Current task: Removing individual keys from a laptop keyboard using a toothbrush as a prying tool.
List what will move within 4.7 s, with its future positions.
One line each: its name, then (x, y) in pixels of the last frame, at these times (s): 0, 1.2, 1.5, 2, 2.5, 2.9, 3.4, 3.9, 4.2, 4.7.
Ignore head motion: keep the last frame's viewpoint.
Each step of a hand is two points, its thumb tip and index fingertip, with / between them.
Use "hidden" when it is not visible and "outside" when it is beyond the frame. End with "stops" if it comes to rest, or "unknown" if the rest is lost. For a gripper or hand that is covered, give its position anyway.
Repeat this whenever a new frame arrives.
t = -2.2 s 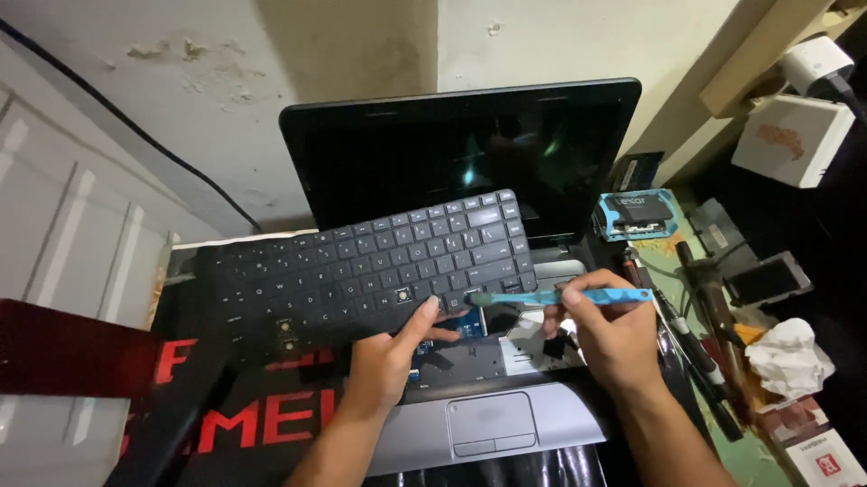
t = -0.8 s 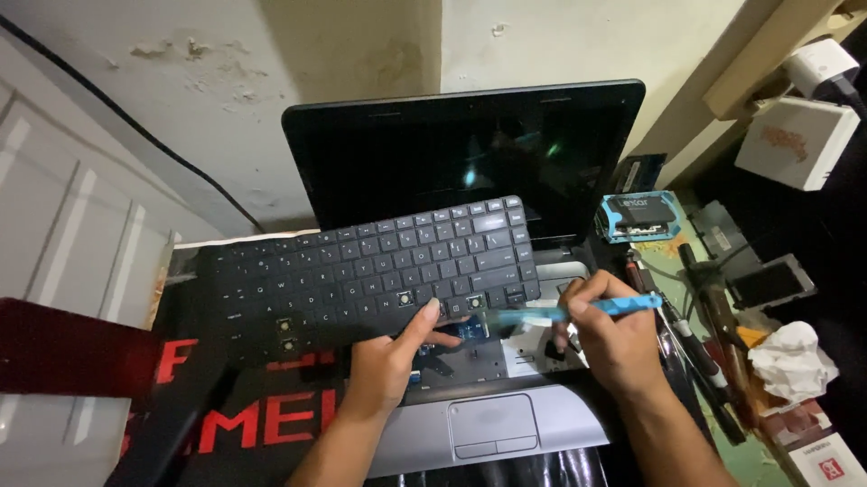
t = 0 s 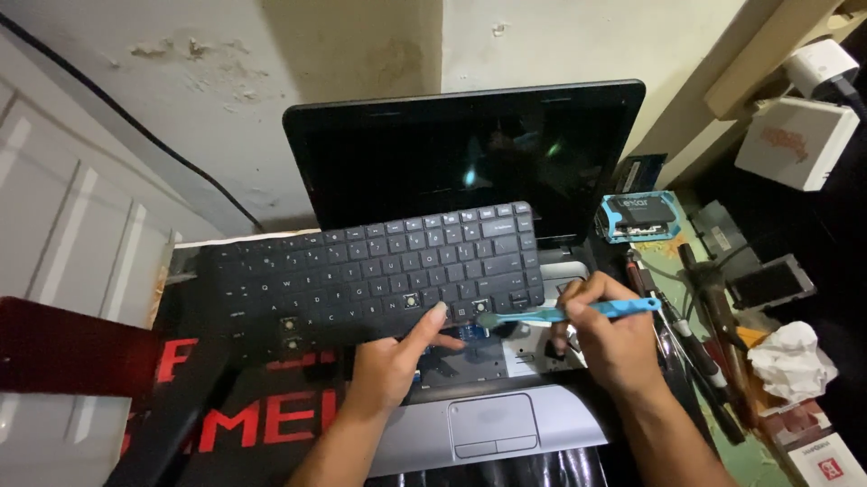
left hand: (443, 314)/(447, 315) (441, 315)/(449, 325) (439, 313)/(450, 324) (439, 312)/(456, 343) (438, 312)/(449, 327) (437, 312)/(455, 335) (434, 310)/(455, 343) (436, 309)/(450, 317) (439, 312)/(454, 336) (439, 311)/(455, 326)

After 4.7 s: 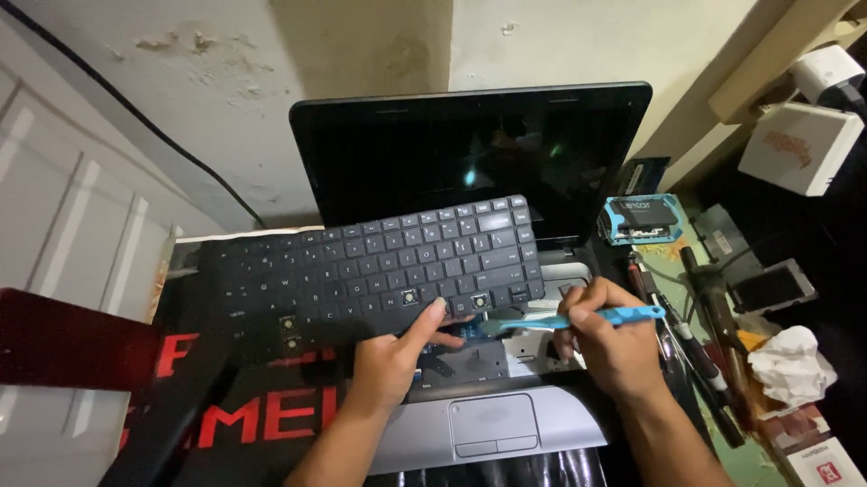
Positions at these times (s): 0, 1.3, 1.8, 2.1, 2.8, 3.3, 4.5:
left hand: (441, 309)/(457, 324) (436, 306)/(455, 312) (436, 306)/(452, 327) (434, 311)/(453, 344) stops
right hand: (573, 313)/(584, 323) (574, 309)/(583, 314) (562, 320)/(569, 327) (567, 314)/(576, 320) (574, 308)/(585, 316) (563, 313)/(572, 321) (557, 323)/(569, 332)

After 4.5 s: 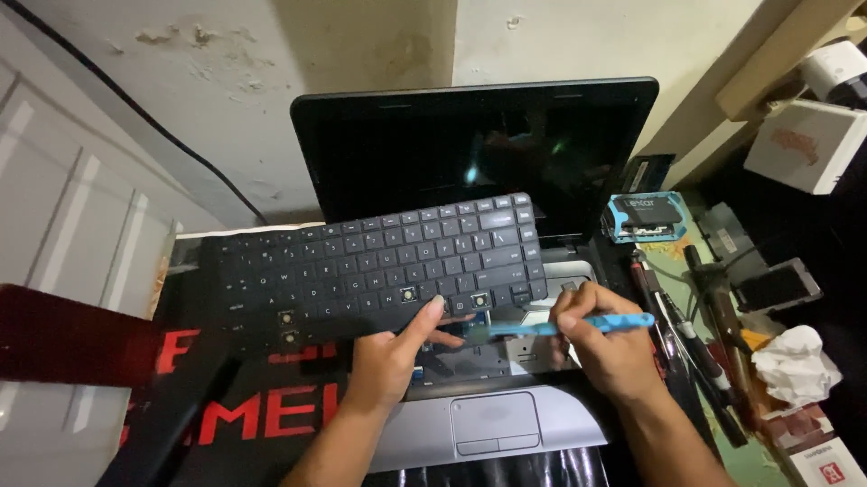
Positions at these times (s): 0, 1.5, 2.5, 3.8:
black laptop keyboard: (381, 276) (381, 280) (363, 288) (380, 281)
blue toothbrush: (561, 327) (582, 314) (547, 345) (563, 370)
left hand: (438, 308)/(455, 341) (444, 310)/(450, 319) (433, 302)/(457, 341) (439, 309)/(455, 349)
right hand: (560, 321)/(573, 331) (581, 308)/(592, 318) (536, 344)/(556, 359) (564, 362)/(581, 389)

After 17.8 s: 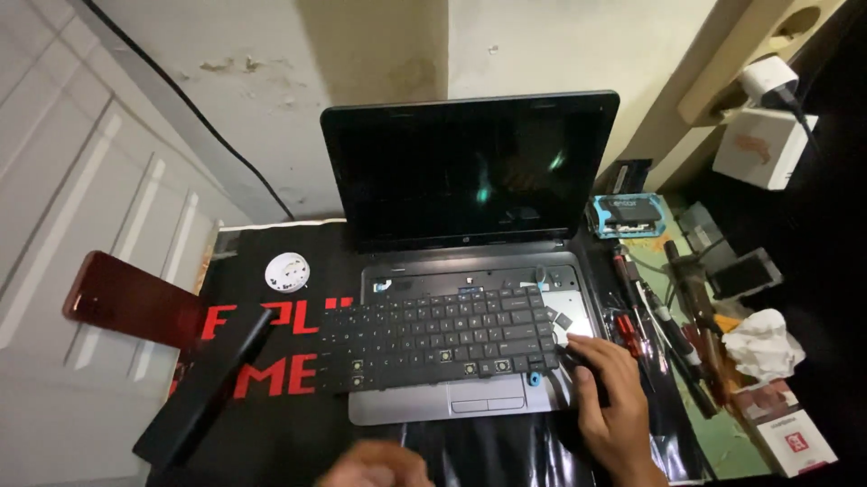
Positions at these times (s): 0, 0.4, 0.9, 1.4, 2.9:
left hand: (396, 476)/(422, 475) (384, 401)/(358, 377) (335, 405)/(320, 385) (384, 394)/(395, 362) (466, 477)/(441, 438)
right hand: (582, 369)/(569, 346) (581, 368)/(568, 345) (581, 367)/(569, 346) (584, 365)/(572, 343) (470, 478)/(464, 469)

